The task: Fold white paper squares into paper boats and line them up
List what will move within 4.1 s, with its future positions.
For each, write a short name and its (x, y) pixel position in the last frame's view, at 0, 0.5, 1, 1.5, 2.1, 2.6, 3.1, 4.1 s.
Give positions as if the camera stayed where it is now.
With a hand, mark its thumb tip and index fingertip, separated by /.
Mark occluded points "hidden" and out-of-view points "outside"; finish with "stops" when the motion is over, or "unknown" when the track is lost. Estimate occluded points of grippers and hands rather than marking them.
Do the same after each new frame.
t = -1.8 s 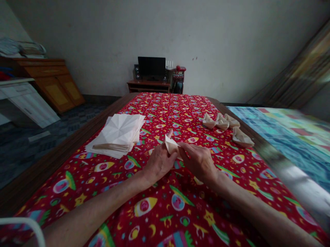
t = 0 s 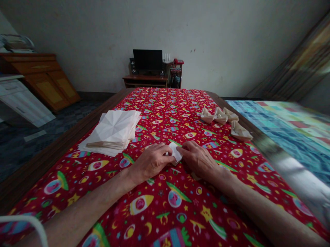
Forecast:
left hand: (171, 159)/(175, 161) (166, 156)/(170, 156) (171, 156)/(176, 147) (168, 162)/(173, 150) (166, 150)/(164, 154) (167, 151)/(163, 155) (166, 151)/(166, 146) (165, 162)/(178, 155)
right hand: (183, 155)/(180, 154) (181, 158)/(177, 158) (180, 158)/(176, 160) (181, 158)/(175, 157) (181, 150)/(187, 156) (181, 149)/(185, 153) stops

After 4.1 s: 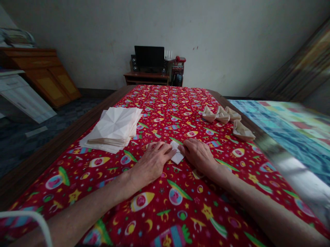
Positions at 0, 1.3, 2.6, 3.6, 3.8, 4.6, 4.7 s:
left hand: (166, 160)/(179, 153) (155, 153)/(165, 150) (174, 147)/(173, 131) (170, 155)/(170, 156) (169, 156)/(170, 156) (171, 153)/(173, 154) (172, 159)/(174, 156)
right hand: (180, 147)/(185, 150) (177, 161)/(174, 154) (183, 146)/(185, 151) (183, 161)/(174, 162) (182, 164)/(170, 162) (178, 169)/(174, 163) (177, 168)/(173, 163)

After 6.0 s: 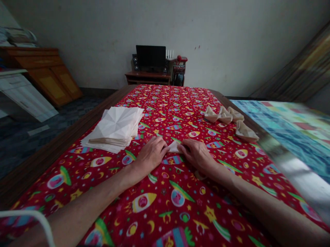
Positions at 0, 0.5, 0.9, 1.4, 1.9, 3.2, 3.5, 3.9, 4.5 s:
left hand: (168, 148)/(166, 151) (167, 147)/(163, 149) (175, 158)/(179, 151) (175, 163)/(181, 154) (170, 162)/(175, 151) (167, 148)/(170, 142) (174, 147)/(169, 128) (175, 149)/(181, 138) (171, 149)/(176, 145)
right hand: (180, 147)/(183, 152) (179, 147)/(184, 151) (179, 147)/(184, 151) (181, 148)/(182, 150) (189, 169)/(179, 154) (180, 149)/(180, 150) (181, 146)/(182, 150) (182, 148)/(181, 145) (184, 148)/(183, 149)

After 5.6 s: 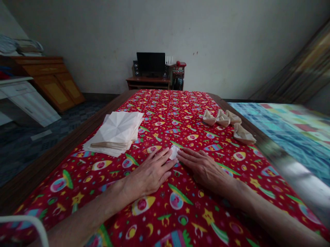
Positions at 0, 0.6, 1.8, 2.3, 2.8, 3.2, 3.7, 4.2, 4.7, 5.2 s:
left hand: (170, 173)/(178, 161) (172, 163)/(177, 153) (172, 158)/(173, 157) (171, 152)/(169, 155) (172, 152)/(166, 154) (168, 152)/(164, 154) (172, 153)/(167, 155) (167, 148)/(165, 151) (169, 155)/(170, 156) (169, 154)/(169, 156)
right hand: (193, 168)/(174, 156) (192, 166)/(174, 150) (181, 158)/(179, 159) (181, 153)/(183, 156) (176, 153)/(182, 153) (180, 153)/(183, 154) (179, 152)/(179, 155) (181, 147)/(179, 145) (180, 156)/(180, 158) (180, 156)/(178, 158)

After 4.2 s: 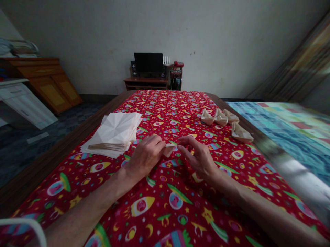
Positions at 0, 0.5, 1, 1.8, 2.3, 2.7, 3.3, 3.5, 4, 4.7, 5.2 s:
folded white paper: (170, 149) (172, 151) (171, 151) (172, 152) (171, 153) (172, 152) (172, 152) (171, 153) (173, 155) (173, 145) (172, 152)
left hand: (166, 148)/(164, 151) (168, 155)/(169, 156) (167, 154)/(168, 156) (168, 150)/(163, 151) (168, 150)/(162, 150) (167, 150)/(161, 150) (169, 147)/(167, 151) (169, 147)/(168, 151) (175, 150)/(173, 153) (161, 139)/(160, 142) (157, 147)/(157, 149)
right hand: (179, 147)/(177, 144) (179, 156)/(178, 158) (178, 155)/(177, 158) (177, 151)/(181, 154) (173, 150)/(181, 152) (178, 151)/(182, 153) (179, 155)/(180, 155) (177, 154)/(178, 152) (177, 151)/(177, 155) (186, 142)/(187, 146) (187, 148)/(188, 152)

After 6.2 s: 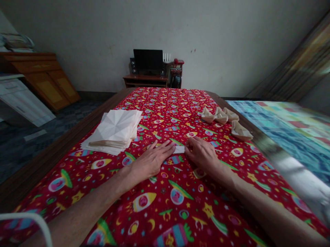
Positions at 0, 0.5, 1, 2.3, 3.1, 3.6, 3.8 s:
folded white paper: (176, 150) (172, 149) (174, 149) (173, 147) (170, 148) (171, 156) (172, 156)
left hand: (156, 160)/(176, 149) (152, 161)/(172, 151) (154, 161)/(172, 151) (161, 146)/(164, 144) (166, 143)/(162, 130) (163, 150)/(166, 130) (167, 150)/(166, 130)
right hand: (188, 146)/(188, 145) (179, 170)/(174, 152) (178, 168)/(175, 153) (187, 149)/(185, 148) (183, 152)/(185, 157) (178, 149)/(178, 154) (177, 153)/(177, 158)

